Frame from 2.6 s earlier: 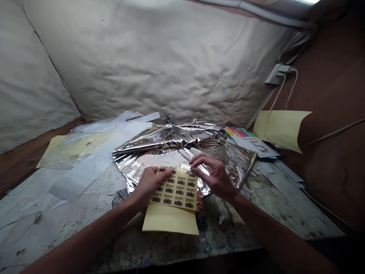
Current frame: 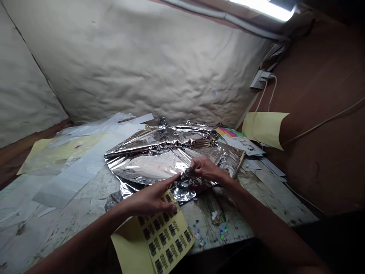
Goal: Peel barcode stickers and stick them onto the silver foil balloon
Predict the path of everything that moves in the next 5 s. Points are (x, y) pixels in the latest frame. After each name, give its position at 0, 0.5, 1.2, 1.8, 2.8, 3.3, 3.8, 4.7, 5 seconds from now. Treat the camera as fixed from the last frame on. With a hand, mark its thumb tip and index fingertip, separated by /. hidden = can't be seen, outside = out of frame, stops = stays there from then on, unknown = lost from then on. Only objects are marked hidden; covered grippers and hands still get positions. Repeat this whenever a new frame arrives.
yellow barcode sticker sheet: (156, 238) (157, 236) (158, 233) (160, 232) (161, 232) (161, 232) (165, 214) (169, 218) (172, 215)
silver foil balloon: (160, 165) (160, 166) (159, 165) (160, 164) (161, 161) (154, 153) (160, 145) (168, 135) (165, 136)
left hand: (177, 209)/(180, 173) (176, 207)/(179, 176) (176, 205)/(183, 172) (176, 205)/(182, 172) (177, 205)/(185, 175) (177, 212)/(180, 183) (176, 217)/(178, 185) (177, 192)/(167, 171) (177, 190)/(170, 169)
right hand: (187, 173)/(191, 172) (194, 177)/(191, 175) (196, 175)/(198, 174) (194, 168)/(190, 169) (189, 161)/(193, 169) (183, 145)/(183, 145) unknown

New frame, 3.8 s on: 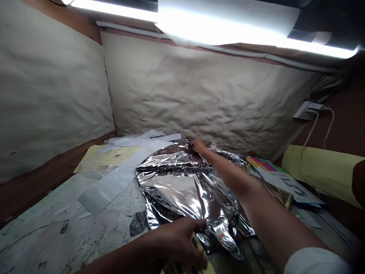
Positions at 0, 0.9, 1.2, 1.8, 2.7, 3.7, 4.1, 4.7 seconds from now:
yellow barcode sticker sheet: (191, 259) (196, 269) (200, 265) (197, 237) (199, 242) outside outside outside
silver foil balloon: (186, 167) (193, 157) (190, 157) (187, 159) stops
small barcode sticker: hidden hidden hidden hidden (209, 204) (232, 207) (223, 234) (225, 235)
left hand: (208, 272)/(206, 222) (211, 236)/(193, 199) (210, 232)/(197, 198) (205, 211)/(201, 197) (202, 204)/(199, 203) (211, 250)/(211, 228) outside/(223, 254) outside/(225, 255)

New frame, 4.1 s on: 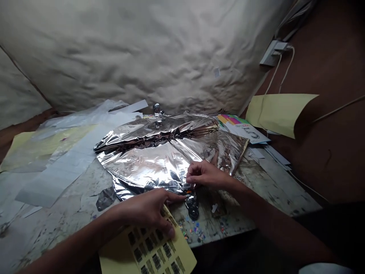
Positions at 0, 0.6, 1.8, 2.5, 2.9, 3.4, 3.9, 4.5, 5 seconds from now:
yellow barcode sticker sheet: (149, 248) (147, 253) (155, 243) (150, 238) (158, 224) (156, 226) (169, 202) (169, 207) (173, 209)
silver foil balloon: (155, 164) (155, 164) (144, 164) (152, 148) (134, 148) (151, 149) (150, 137) (143, 133) (158, 131)
left hand: (176, 239)/(188, 198) (172, 243)/(189, 198) (173, 224)/(179, 168) (171, 237)/(185, 193) (173, 216)/(169, 160) (171, 221)/(170, 169) (169, 223)/(170, 170) (170, 221)/(177, 174) (169, 218)/(169, 170)
right hand: (185, 182)/(189, 181) (196, 187)/(188, 183) (188, 164)/(194, 167) (177, 126)/(178, 128) (177, 135)/(169, 130) (173, 124)/(176, 126) (160, 106)/(170, 105) (199, 143)/(199, 140) (187, 99)/(186, 101)

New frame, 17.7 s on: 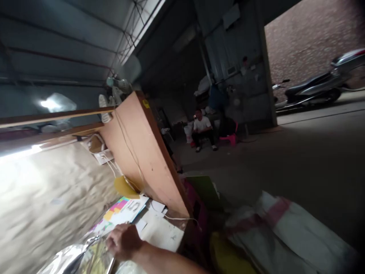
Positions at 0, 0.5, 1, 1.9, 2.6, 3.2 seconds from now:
right hand: (106, 244)/(110, 242) (109, 243)/(113, 239) (94, 243)/(94, 246) outside unknown

